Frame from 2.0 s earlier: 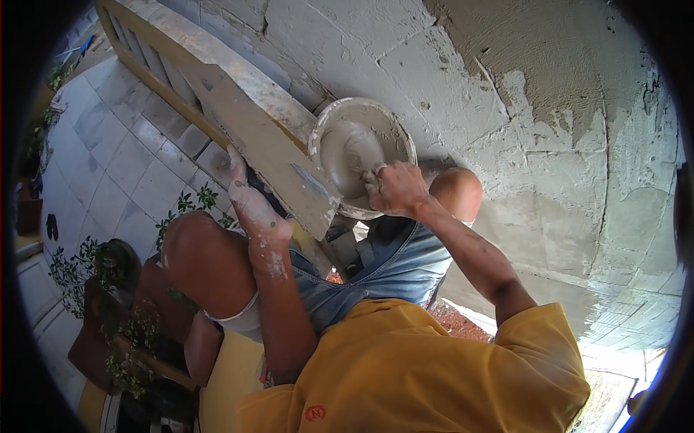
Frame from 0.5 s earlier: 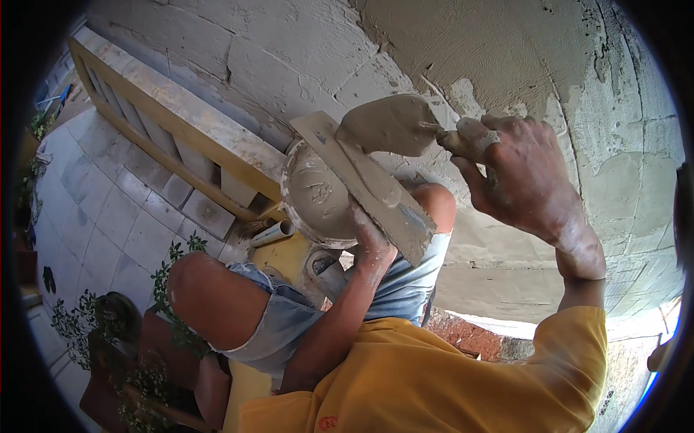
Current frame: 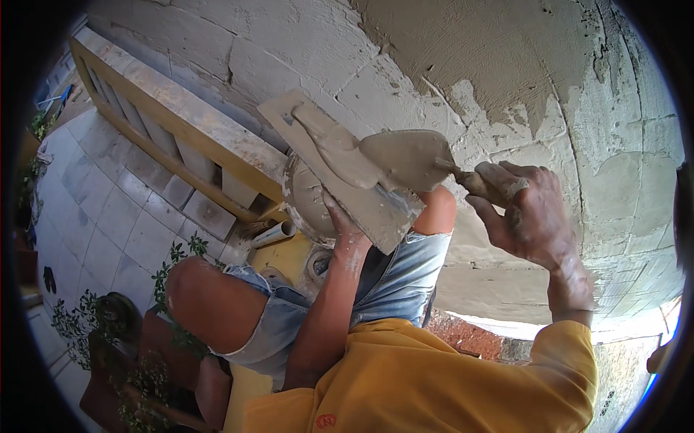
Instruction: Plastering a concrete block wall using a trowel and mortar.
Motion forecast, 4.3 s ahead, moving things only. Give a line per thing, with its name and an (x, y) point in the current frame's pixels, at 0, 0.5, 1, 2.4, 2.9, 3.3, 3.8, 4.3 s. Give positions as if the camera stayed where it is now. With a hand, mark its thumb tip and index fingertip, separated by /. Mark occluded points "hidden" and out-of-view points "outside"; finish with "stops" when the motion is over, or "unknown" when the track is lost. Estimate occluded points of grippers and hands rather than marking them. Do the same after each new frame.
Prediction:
rectangular plastering float: (337, 171) (305, 158) (318, 21) outside hidden hidden outside outside
pointed trowel with wooden handle: (432, 165) (379, 210) (355, 223) stops
left hand: (370, 185)/(346, 162) (289, 157)/(300, 139) (293, 13)/(312, 18) unknown
right hand: (481, 197)/(478, 181) (409, 212)/(415, 207) (408, 191)/(411, 186) outside outside outside outside unknown

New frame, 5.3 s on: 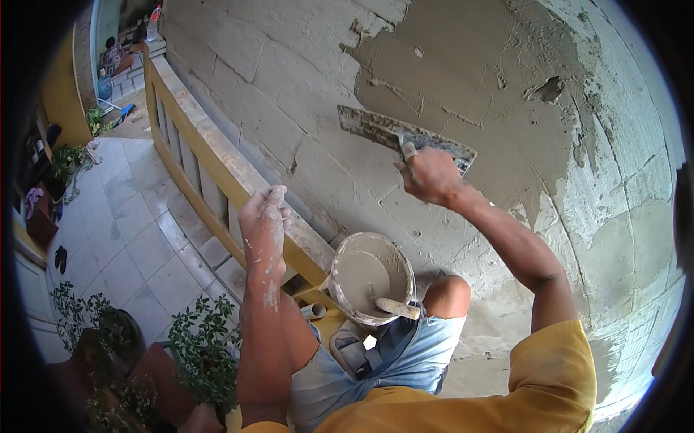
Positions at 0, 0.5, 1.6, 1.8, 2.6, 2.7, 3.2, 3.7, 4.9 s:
rectangular plastering float: (407, 137) outside (543, 38) (591, 47) (578, 76) (592, 65) (600, 92) (474, 107) (397, 176)
left hand: (278, 187)/(281, 185) (292, 187)/(295, 189) (281, 189)/(281, 182) (276, 187)/(280, 189) (269, 191)/(272, 187) (273, 191)/(277, 188) (276, 191)/(279, 187) (284, 189)/(287, 185) (289, 194)/(290, 192)
right hand: (403, 160)/(415, 154) outside (531, 46)/(539, 48) (591, 26)/(597, 39) (585, 82)/(585, 81) (596, 66)/(599, 66) (602, 92)/(607, 96) (473, 116)/(489, 133) (394, 180)/(408, 180)

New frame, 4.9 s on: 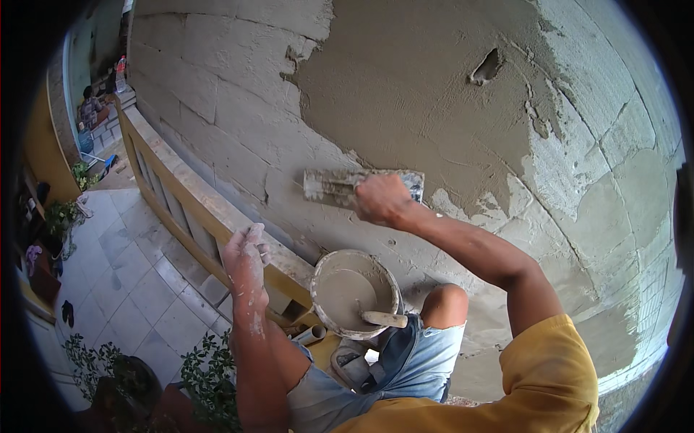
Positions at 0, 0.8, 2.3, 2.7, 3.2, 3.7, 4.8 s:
rectangular plastering float: (363, 188) (340, 122) (539, 101) (487, 171) (600, 110) (444, 133) (442, 168)
left hand: (258, 225)/(260, 222) (260, 221)/(263, 218) (234, 227)/(237, 225) (235, 224)/(241, 221) (234, 223)/(238, 220) (251, 224)/(254, 220) (270, 222)/(272, 220)
right hand: (361, 192)/(376, 189) (329, 133)/(336, 130) (540, 127)/(547, 133) (489, 190)/(502, 187) (595, 125)/(600, 146) (443, 149)/(460, 147) (445, 180)/(461, 185)

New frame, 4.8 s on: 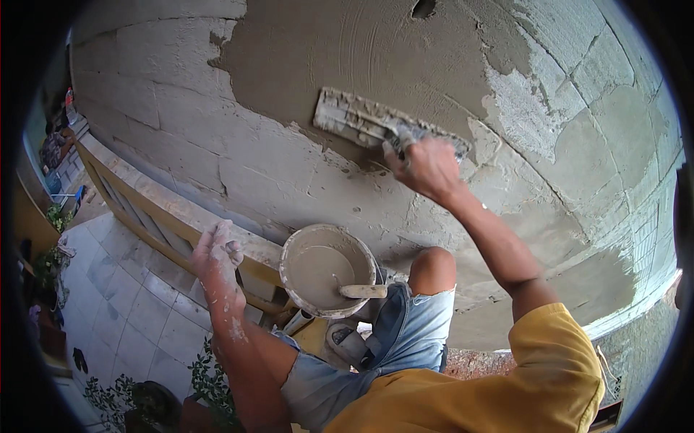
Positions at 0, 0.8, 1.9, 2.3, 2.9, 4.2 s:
rectangular plastering float: (390, 128) (228, 228) (220, 248) (251, 274) (331, 252) (327, 252)
pointed trowel with wooden handle: (347, 290) hidden (343, 285) (337, 282) (367, 234) (359, 222)
left hand: (220, 224)/(223, 221) (225, 223)/(236, 232) (194, 241)/(207, 243) (218, 263)/(245, 275) (312, 251)/(332, 234) (311, 255)/(329, 235)
right hand: (395, 140)/(415, 143) (254, 273)/(250, 249) (347, 287)/(356, 275) (363, 291)/(365, 286) (410, 236)/(410, 227) (415, 229)/(413, 218)

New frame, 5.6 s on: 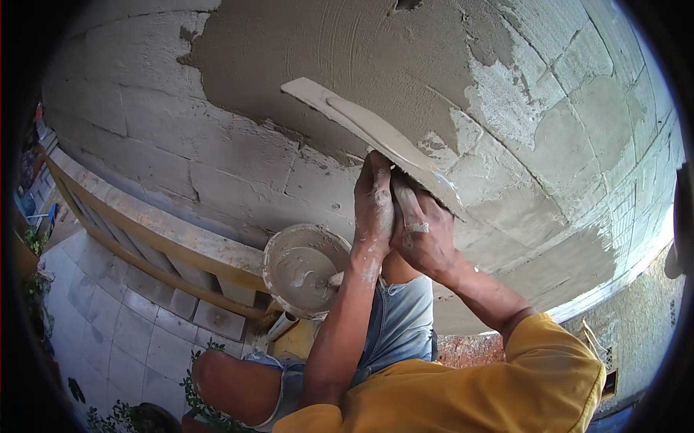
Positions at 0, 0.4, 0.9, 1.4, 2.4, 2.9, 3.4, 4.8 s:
rectangular plastering float: (374, 141) (459, 109) (547, 55) (561, 48) (500, 21) (462, 90) (551, 20) (566, 87)
left hand: (377, 148)/(394, 146) (435, 144)/(433, 136) (302, 139)/(300, 138) (260, 232)/(258, 230) (267, 228)/(267, 224) (261, 234)/(261, 230) (265, 237)/(263, 235) (253, 237)/(251, 235)
right hand: (398, 209)/(394, 175) (459, 145)/(467, 140) (544, 73)/(554, 89) (547, 55)/(558, 69) (518, 35)/(529, 40) (473, 102)/(493, 106) (544, 20)/(560, 36) (572, 97)/(574, 112)

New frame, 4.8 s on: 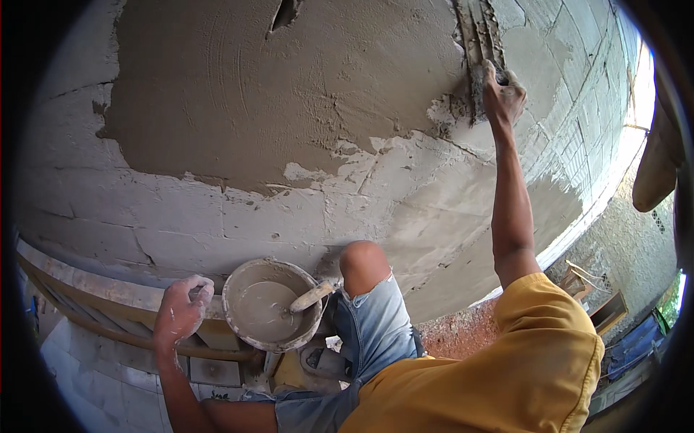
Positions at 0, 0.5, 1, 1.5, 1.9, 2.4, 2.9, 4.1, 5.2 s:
rectangular plastering float: (483, 54) (512, 49) (396, 146) (432, 75) (363, 68) (514, 65) (490, 72) (179, 278) (181, 325)
left hand: (209, 285)/(208, 283) (204, 285)/(203, 283) (203, 283)/(202, 281) (201, 281)/(200, 279) (214, 280)/(212, 279) (207, 282)/(205, 280) (198, 286)/(198, 284) (199, 284)/(216, 288) (161, 312)/(173, 313)
right hand: (490, 62)/(497, 76) (512, 50)/(516, 70) (404, 151)/(415, 146) (439, 94)/(451, 99) (377, 78)/(396, 73) (512, 58)/(518, 80) (495, 76)/(499, 93) (206, 292)/(209, 275) (322, 284)/(306, 272)

